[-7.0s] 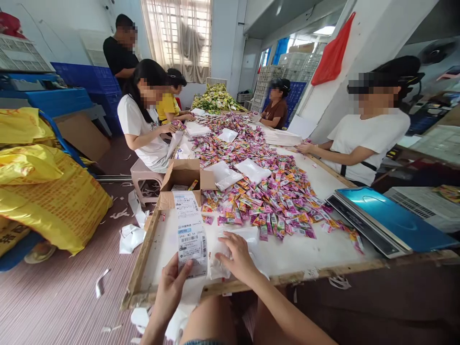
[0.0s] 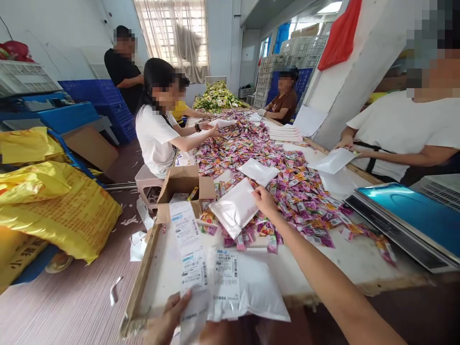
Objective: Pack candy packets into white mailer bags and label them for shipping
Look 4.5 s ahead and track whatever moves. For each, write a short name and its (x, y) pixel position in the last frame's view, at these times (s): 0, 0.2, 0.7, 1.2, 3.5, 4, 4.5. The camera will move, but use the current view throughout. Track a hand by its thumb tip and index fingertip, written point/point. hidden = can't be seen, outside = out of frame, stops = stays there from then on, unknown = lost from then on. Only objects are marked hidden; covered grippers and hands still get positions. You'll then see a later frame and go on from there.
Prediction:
strip of shipping labels: hidden (201, 256) (208, 259) (191, 269) (171, 274) hidden hidden
white mailer bag: (236, 206) (268, 228) (282, 269) (286, 275) (292, 271) stops
white mailer bag: hidden hidden (240, 200) (240, 200) (240, 200) (235, 194) (244, 235)
right hand: (254, 192)/(255, 194) (297, 217)/(296, 221) (314, 261)/(317, 262) (248, 266)/(246, 245) (257, 275)/(253, 249) (245, 198)/(252, 198) (261, 250)/(257, 250)

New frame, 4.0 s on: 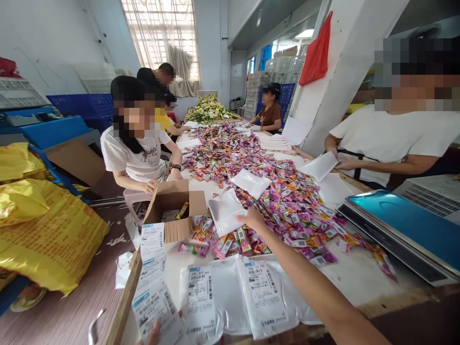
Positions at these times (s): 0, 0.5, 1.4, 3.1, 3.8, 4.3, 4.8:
strip of shipping labels: hidden hidden (157, 320) hidden (149, 312) (154, 299) (158, 301)
white mailer bag: (227, 211) (233, 265) (219, 343) (219, 343) (219, 343) (219, 343) (228, 321)
right hand: (238, 214)/(245, 214) (254, 281)/(250, 280) outside/(182, 343) (217, 294)/(221, 286) outside/(200, 291) (212, 320)/(216, 276) (230, 264)/(235, 262)

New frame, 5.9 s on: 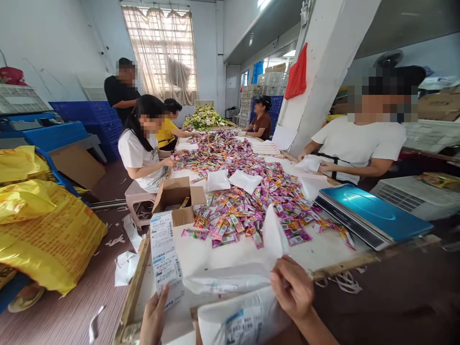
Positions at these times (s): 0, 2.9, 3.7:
strip of shipping labels: (165, 259) (164, 256) (175, 266)
white mailer bag: hidden (244, 223) (226, 265)
right hand: (274, 274)/(279, 289) (255, 204)/(261, 207) (193, 293)/(185, 288)

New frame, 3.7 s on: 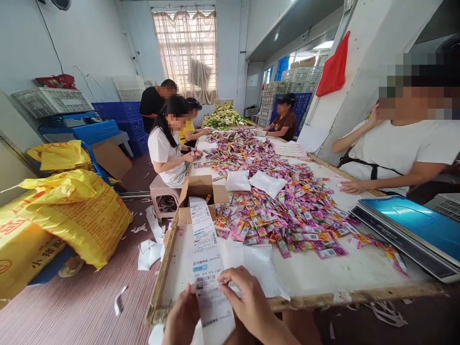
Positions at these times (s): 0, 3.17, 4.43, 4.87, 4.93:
strip of shipping labels: (206, 261) (211, 241) (195, 251) hidden hidden
left hand: (198, 281)/(210, 278) (218, 270)/(216, 258) (205, 275)/(203, 280) unknown
right hand: (224, 290)/(216, 283) (259, 239)/(255, 229) (267, 274)/(267, 244) (247, 174)/(248, 175) unknown

